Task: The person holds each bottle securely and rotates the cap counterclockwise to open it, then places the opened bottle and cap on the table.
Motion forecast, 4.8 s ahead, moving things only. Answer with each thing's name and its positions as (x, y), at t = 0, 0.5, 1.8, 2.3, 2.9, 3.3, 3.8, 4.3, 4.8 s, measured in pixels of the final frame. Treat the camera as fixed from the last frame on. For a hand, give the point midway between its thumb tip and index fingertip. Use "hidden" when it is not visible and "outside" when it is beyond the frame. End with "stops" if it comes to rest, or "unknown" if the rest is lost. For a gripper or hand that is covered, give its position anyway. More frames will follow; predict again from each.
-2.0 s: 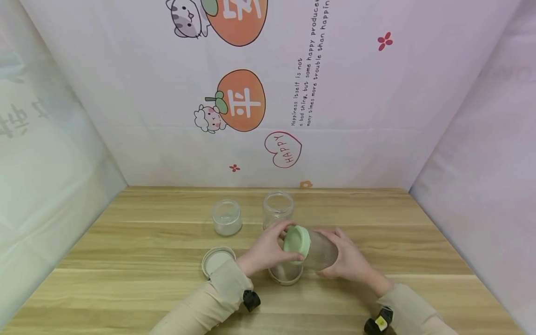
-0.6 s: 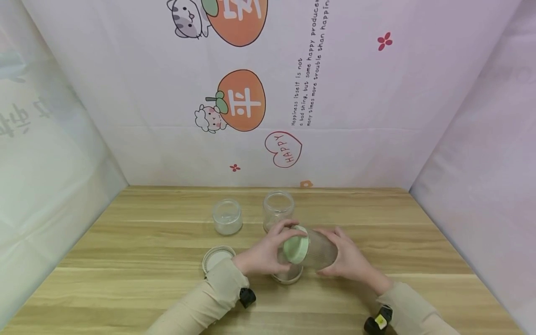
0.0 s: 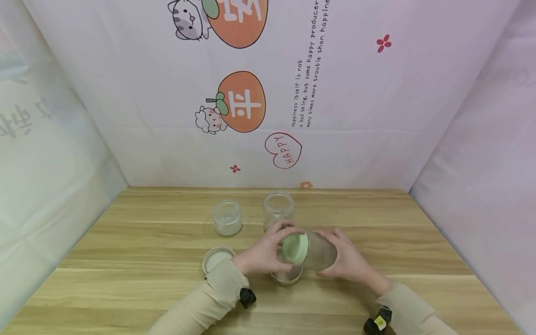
left hand: (305, 250) (306, 247) (302, 235) (302, 236) (306, 252) (303, 251) (305, 249) (305, 244) (304, 241)

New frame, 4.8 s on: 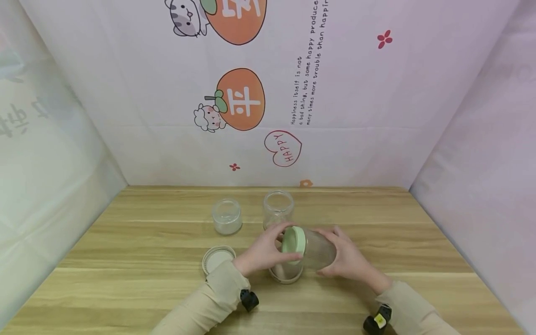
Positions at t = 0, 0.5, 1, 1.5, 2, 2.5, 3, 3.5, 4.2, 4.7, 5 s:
tall clear jar: (317, 249) (316, 249) (317, 249) (316, 249) (315, 250) (314, 250) (315, 249) (316, 247) (329, 229) (336, 219) (338, 215)
left hand: (304, 239) (305, 245) (308, 255) (305, 252) (305, 249) (305, 243) (299, 239) (298, 237) (296, 239) (298, 243) (299, 246)
right hand: (321, 252) (320, 253) (320, 251) (319, 252) (320, 253) (320, 253) (320, 252) (322, 251) (338, 233) (344, 220) (343, 216)

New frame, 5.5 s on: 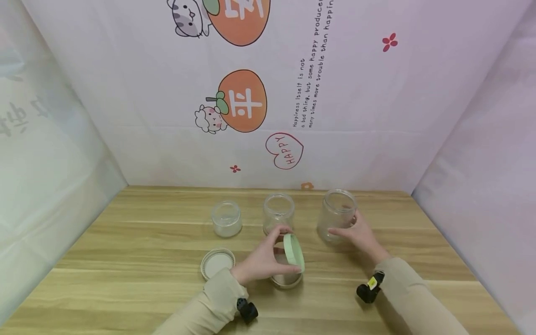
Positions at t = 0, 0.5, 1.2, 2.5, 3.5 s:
light green lid: (294, 253) (300, 255) (323, 261) (347, 266) (344, 268)
left hand: (303, 250) (307, 252) (333, 259) (356, 262) (349, 264)
right hand: (343, 216) (349, 213) (384, 219) (386, 234) (378, 237)

